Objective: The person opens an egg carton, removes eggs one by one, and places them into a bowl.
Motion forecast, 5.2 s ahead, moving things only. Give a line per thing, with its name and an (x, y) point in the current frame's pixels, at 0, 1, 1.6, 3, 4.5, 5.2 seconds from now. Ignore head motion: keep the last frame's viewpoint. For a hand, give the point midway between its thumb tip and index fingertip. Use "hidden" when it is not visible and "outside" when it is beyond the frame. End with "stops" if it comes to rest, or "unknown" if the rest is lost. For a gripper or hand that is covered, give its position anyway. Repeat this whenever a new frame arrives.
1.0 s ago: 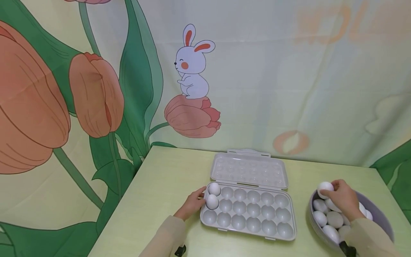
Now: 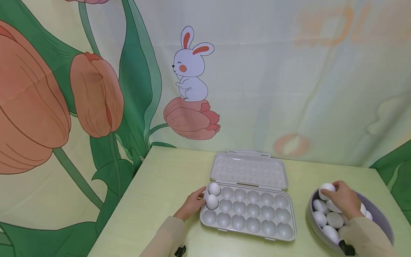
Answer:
right hand: (309, 181) (310, 185) (303, 176) (231, 188) (207, 193) (213, 193)

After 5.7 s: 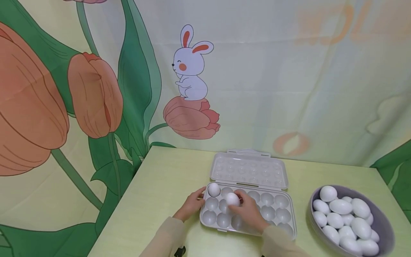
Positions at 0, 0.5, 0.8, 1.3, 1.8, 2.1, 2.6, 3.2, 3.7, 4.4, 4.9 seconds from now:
white egg: (232, 200) (254, 195) (275, 192) (312, 199) (332, 216) (334, 220) (333, 221) (331, 223) (332, 222) (335, 225) (335, 225)
right hand: (223, 192) (243, 187) (261, 184) (292, 191) (311, 207) (315, 212) (314, 213) (311, 213) (311, 209) (269, 189) (233, 186)

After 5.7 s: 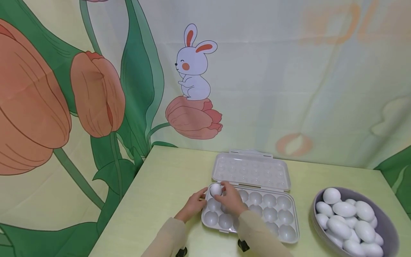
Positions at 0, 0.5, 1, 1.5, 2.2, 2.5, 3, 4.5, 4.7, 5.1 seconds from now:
white egg: (216, 189) (215, 190) (215, 190) (216, 188) (221, 184) (229, 182) (254, 181) (362, 225) (361, 226) (359, 228)
right hand: (212, 183) (209, 184) (209, 183) (210, 181) (214, 178) (222, 176) (244, 176) (339, 214) unknown

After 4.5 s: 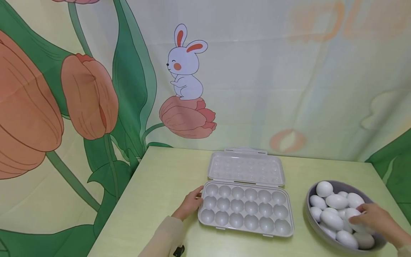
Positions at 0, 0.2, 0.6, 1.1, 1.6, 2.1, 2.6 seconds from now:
white egg: (353, 216) (352, 217) (350, 219) (347, 217) (344, 217) stops

